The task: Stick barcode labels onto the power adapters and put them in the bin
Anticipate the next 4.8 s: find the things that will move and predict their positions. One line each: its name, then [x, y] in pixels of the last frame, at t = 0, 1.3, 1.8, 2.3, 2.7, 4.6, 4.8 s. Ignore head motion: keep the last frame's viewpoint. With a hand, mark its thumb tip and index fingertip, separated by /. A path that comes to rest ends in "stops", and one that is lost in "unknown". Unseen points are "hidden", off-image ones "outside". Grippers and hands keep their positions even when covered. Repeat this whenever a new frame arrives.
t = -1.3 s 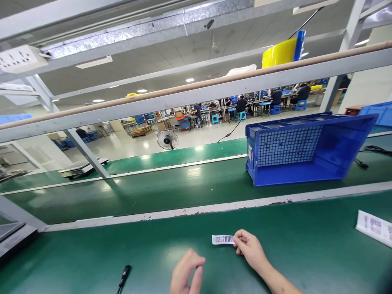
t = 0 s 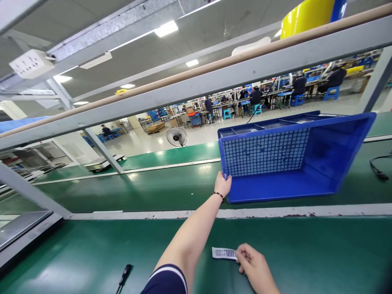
barcode label: [225, 254] hidden [225, 253] [234, 236] [260, 201] [136, 170] hidden
empty blue plastic bin: [288, 158] hidden hidden [71, 246] stops

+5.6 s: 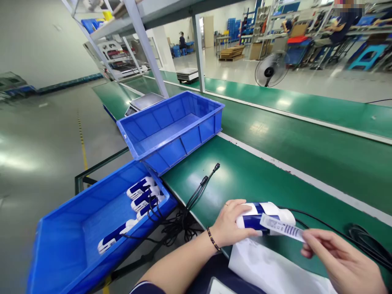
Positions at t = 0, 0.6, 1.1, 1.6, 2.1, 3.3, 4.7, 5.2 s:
barcode label: hidden [266, 229] [266, 228] [266, 228] [266, 228] [259, 224] hidden hidden
white and blue power adapter with black cord: [263, 218] [254, 213] [253, 212] [252, 211] [253, 211] [264, 216] [260, 207] [222, 190]
left hand: [260, 240]/[251, 210] [254, 237]/[253, 209] [254, 238]/[253, 209] [252, 238]/[253, 209] [248, 223]/[253, 210] [246, 225]/[247, 207] [264, 206]/[267, 192] [231, 198]/[227, 172]

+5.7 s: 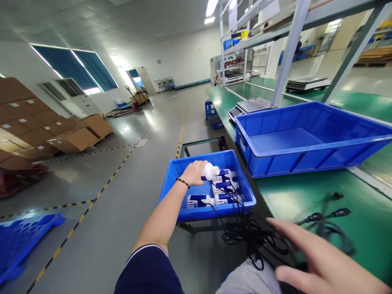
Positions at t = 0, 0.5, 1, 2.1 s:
white and blue power adapter with black cord: [202, 171] [200, 190] [215, 186] hidden
left hand: [203, 182]/[208, 163] [204, 189]/[203, 185] [221, 180]/[224, 175] outside

